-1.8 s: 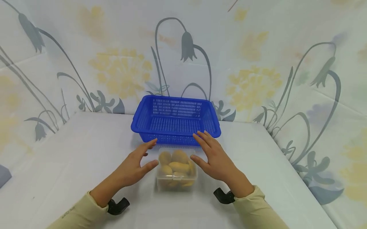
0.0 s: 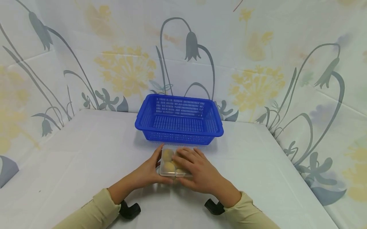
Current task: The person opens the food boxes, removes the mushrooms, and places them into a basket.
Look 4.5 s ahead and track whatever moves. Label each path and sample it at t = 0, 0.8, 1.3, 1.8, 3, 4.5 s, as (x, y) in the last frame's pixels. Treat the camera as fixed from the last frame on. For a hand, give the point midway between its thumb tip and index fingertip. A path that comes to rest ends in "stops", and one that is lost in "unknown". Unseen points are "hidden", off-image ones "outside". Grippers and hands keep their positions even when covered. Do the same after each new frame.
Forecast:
right hand: (176, 168) (176, 168) (176, 166) (177, 161) (194, 133) (197, 125)

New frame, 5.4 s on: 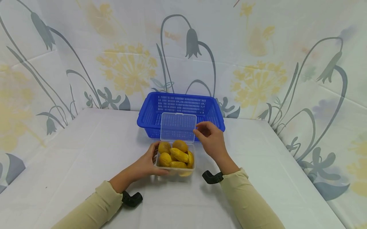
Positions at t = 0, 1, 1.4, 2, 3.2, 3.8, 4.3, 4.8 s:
yellow mushroom: (181, 155) (177, 153) (176, 153) (178, 151) (189, 146) (200, 139) (207, 132) (208, 126)
right hand: (196, 129) (173, 150) (172, 153) (174, 152) (182, 143) (195, 132) (206, 125) (212, 122)

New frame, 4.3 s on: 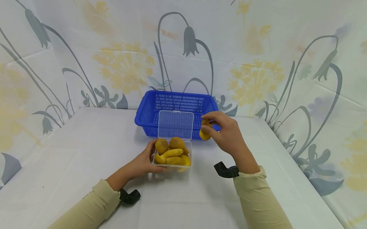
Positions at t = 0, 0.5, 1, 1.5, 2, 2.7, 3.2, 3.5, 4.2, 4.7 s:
yellow mushroom: (205, 130) (206, 125) (207, 120) (208, 120) (208, 122) hidden hidden hidden hidden hidden
right hand: (204, 123) (210, 120) (213, 120) (214, 121) (214, 122) (213, 121) (209, 122) (204, 123) (190, 130) (182, 135)

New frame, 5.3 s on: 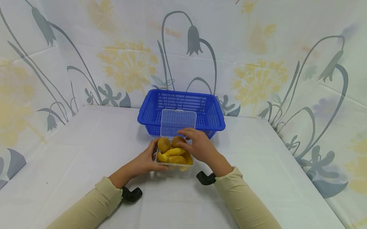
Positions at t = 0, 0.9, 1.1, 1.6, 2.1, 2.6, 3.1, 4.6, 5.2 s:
yellow mushroom with brownish cap: (179, 143) (180, 142) (181, 140) (185, 136) (190, 128) (198, 123) (204, 118) (201, 116) (201, 117)
right hand: (179, 139) (179, 140) (180, 139) (185, 133) (192, 124) (201, 118) (209, 113) (205, 113) (204, 114)

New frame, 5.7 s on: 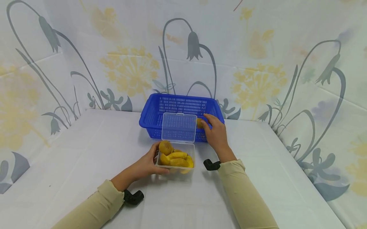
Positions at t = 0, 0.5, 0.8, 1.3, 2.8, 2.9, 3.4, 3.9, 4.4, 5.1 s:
right hand: (204, 117) (203, 118) (201, 117) (199, 117) (182, 137) (182, 138) (179, 144) (176, 150) stops

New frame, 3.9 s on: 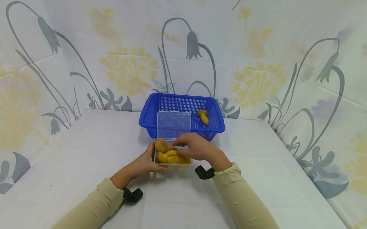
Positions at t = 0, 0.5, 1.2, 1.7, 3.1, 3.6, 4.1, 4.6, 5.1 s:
yellow mushroom with long stem: (169, 154) (168, 154) (168, 154) (169, 153) (174, 144) (180, 134) (189, 125) (195, 120) (199, 117)
right hand: (176, 149) (176, 152) (175, 152) (175, 151) (185, 139) (192, 131) (200, 123) (206, 118) (209, 117)

